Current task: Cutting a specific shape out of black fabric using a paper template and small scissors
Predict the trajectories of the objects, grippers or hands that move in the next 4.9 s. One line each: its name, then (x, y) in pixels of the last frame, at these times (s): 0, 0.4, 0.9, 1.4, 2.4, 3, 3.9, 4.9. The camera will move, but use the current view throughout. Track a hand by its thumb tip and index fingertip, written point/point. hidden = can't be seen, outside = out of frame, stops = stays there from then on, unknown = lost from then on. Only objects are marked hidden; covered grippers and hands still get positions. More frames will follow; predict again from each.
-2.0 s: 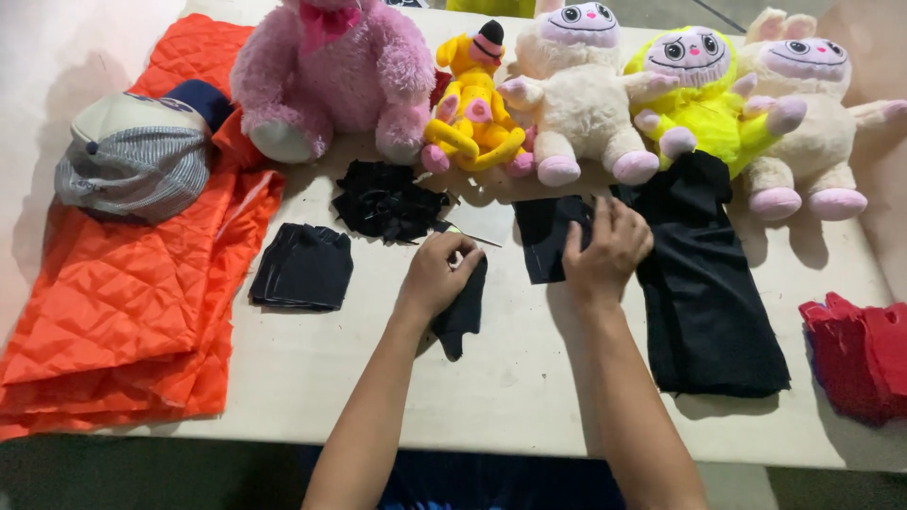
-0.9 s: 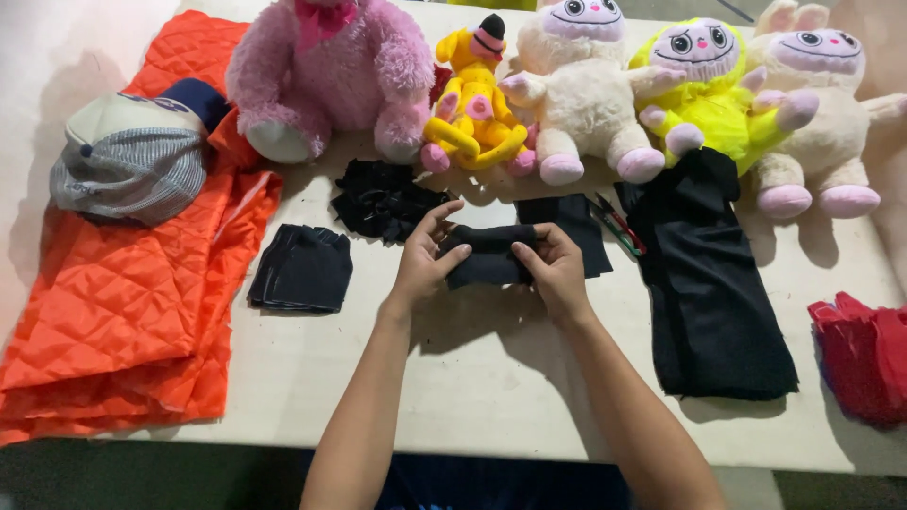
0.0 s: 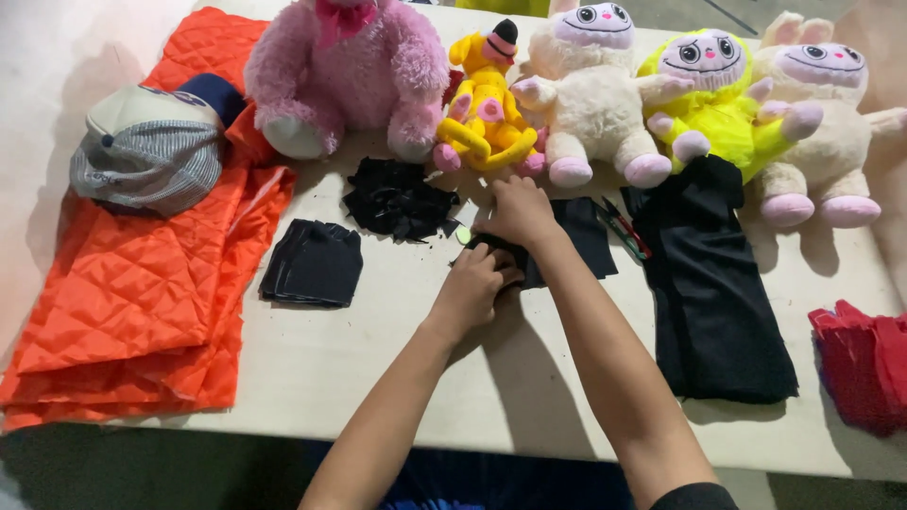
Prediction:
small black fabric piece: (499, 259) (492, 266) (504, 283) (501, 298) (505, 294) (503, 290) (485, 291) (485, 291)
white paper template: (473, 214) (474, 221) (502, 178) (522, 270) (503, 295) (503, 287) (488, 290) (484, 290)
left hand: (489, 298)/(498, 289) (526, 303)/(520, 287) (529, 324)/(520, 311) (504, 330)/(469, 260) (474, 291)/(464, 292) (469, 281)/(460, 265) (458, 268)/(457, 258) (416, 236)/(423, 240)
right hand: (470, 225)/(494, 201) (471, 235)/(484, 188) (508, 182)/(510, 169) (526, 270)/(511, 260) (501, 308)/(501, 306) (506, 301)/(505, 297) (568, 233)/(565, 231) (524, 268)/(525, 259)

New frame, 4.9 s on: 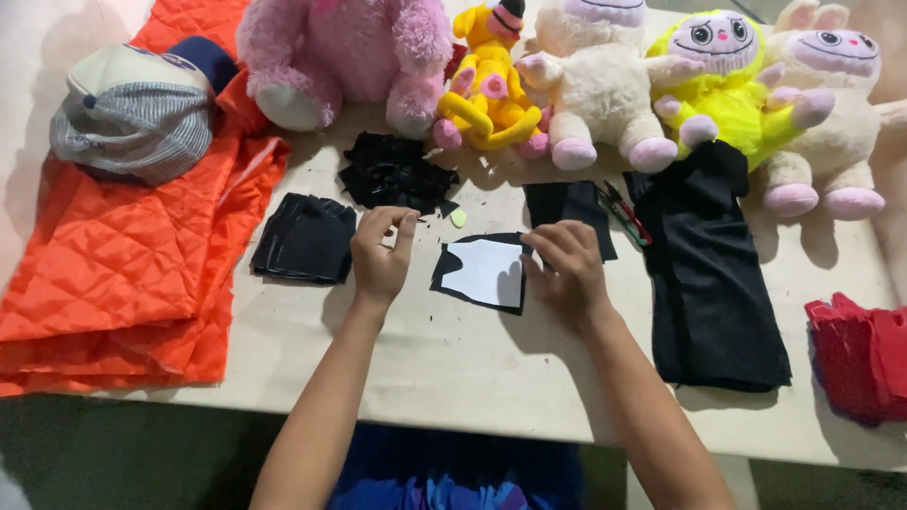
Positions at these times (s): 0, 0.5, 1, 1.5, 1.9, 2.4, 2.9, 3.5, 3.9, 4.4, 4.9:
left hand: (412, 212)/(419, 217) (417, 218)/(422, 225) (427, 223)/(429, 230) (428, 224)/(428, 231) (428, 225)/(430, 232) (431, 230)/(432, 233) (471, 268)/(470, 260) (490, 281)/(464, 269) (498, 292)/(488, 285) (505, 298)/(506, 273) (501, 296)/(501, 285)
right hand: (522, 250)/(522, 240) (493, 285)/(490, 266) (490, 285)/(488, 265) (488, 286)/(489, 267) (489, 287)/(489, 266) (488, 288)/(488, 267) (490, 287)/(488, 263) (500, 283)/(498, 259) (501, 284)/(505, 249) (523, 211)/(528, 213) (457, 228)/(462, 220)

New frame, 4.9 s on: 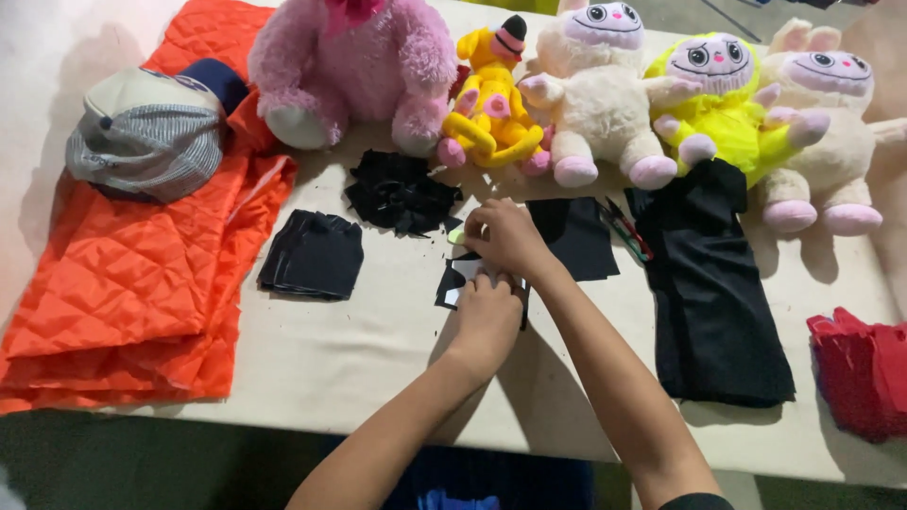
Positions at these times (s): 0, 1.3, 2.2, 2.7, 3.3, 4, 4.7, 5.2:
yellow-green tailor's chalk: (458, 235) (534, 270) (534, 264) (529, 297) (538, 307) (530, 323) (504, 327) (530, 328)
left hand: (508, 312)/(508, 302) (504, 304)/(511, 281) (506, 309)/(514, 276) (505, 303)/(514, 273) (503, 302)/(513, 275) (502, 300)/(512, 277) (501, 289)/(509, 288) (501, 292)/(506, 291)
right hand: (465, 245)/(469, 237) (538, 263)/(536, 258) (539, 258)/(535, 256) (535, 293)/(534, 293) (543, 301)/(541, 299) (539, 324)/(528, 315) (521, 332)/(514, 326) (541, 334)/(536, 332)

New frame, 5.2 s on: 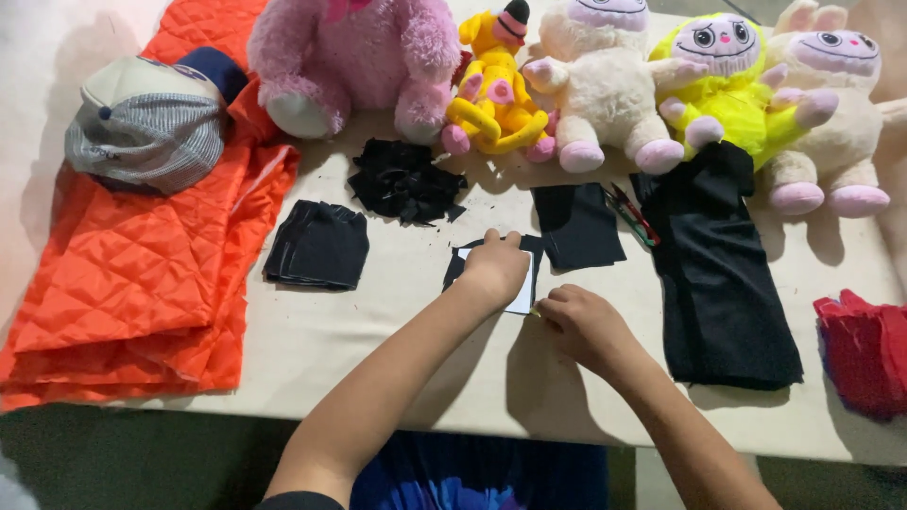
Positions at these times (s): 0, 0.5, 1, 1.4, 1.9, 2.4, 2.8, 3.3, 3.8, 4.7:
yellow-green tailor's chalk: (536, 310) (523, 309) (513, 311) (528, 307) (538, 310) (540, 307) (533, 308) (534, 318) (566, 269) (535, 250)
left hand: (505, 275)/(510, 275) (503, 277)/(509, 274) (502, 278)/(508, 274) (503, 277)/(509, 274) (503, 277)/(508, 273) (502, 280)/(508, 275) (503, 279)/(508, 275) (506, 284)/(508, 275) (513, 289)/(513, 272) (512, 314)/(514, 290)
right hand: (546, 317)/(541, 315) (536, 313)/(532, 312) (528, 314)/(523, 311) (541, 314)/(533, 307) (551, 313)/(543, 306) (552, 313)/(548, 305) (542, 318)/(533, 306) (537, 321)/(535, 312) (573, 276)/(570, 265) (547, 253)/(540, 244)

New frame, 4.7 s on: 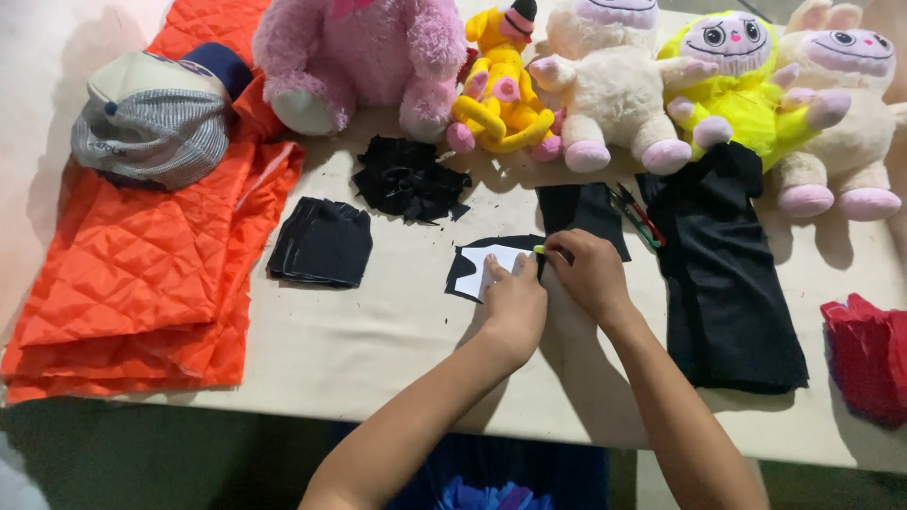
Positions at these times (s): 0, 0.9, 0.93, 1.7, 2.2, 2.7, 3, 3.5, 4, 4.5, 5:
yellow-green tailor's chalk: (540, 249) (497, 241) (494, 241) (477, 245) (462, 244) (466, 236) (470, 242) (461, 244) stops
left hand: (515, 314)/(518, 289) (513, 314)/(516, 294) (514, 315)/(516, 296) (519, 310)/(514, 305) (511, 315)/(514, 312) (509, 316)/(516, 313) (511, 315)/(519, 310) (516, 308)/(520, 305) (513, 314)/(516, 307) (515, 318)/(517, 310) (526, 322)/(527, 316)
right hand: (552, 253)/(545, 244) (508, 243)/(501, 239) (506, 243)/(500, 239) (487, 246)/(482, 243) (473, 245)/(470, 244) (475, 235)/(470, 232) (481, 245)/(476, 241) (475, 239)/(466, 243) (481, 244)/(469, 255) (473, 234)/(460, 246) (468, 249)/(459, 243)

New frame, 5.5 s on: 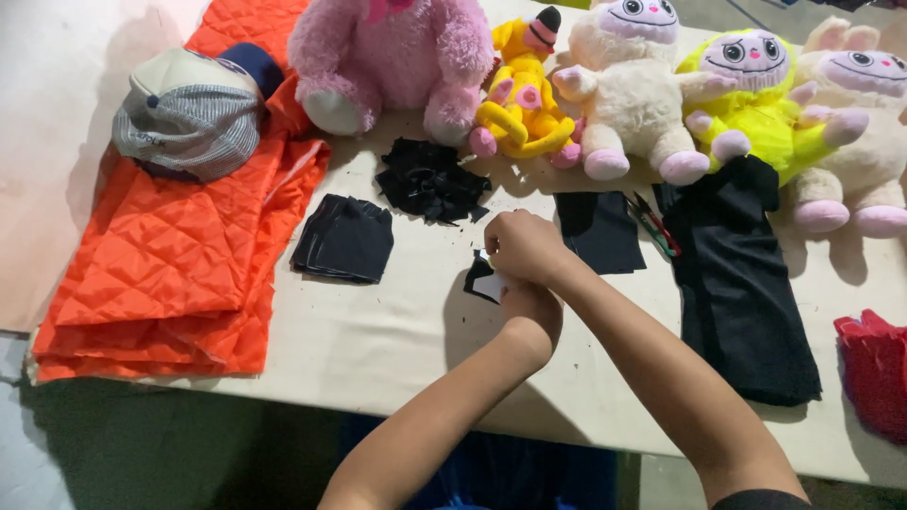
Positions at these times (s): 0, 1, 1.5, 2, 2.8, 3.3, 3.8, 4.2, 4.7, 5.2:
yellow-green tailor's chalk: (485, 254) (484, 254) (483, 255) (491, 254) (486, 273) (483, 260) (485, 262) (490, 263) (481, 264) hidden
left hand: (541, 320)/(538, 321) (537, 323)/(538, 322) (538, 322)/(538, 324) (531, 326)/(533, 286) (533, 320)/(530, 319) (538, 319)/(537, 302) (540, 317)/(533, 305) (543, 318)/(537, 312) (542, 316)/(538, 315) (536, 322)/(535, 322)
right hand: (499, 253)/(491, 254) (498, 253)/(488, 252) (496, 258)/(489, 256) (500, 249)/(491, 249) (491, 274)/(488, 273) (489, 260)/(485, 257) (490, 262)/(487, 262) (494, 262)/(497, 258) (487, 261)/(483, 259) (477, 269)/(478, 278)

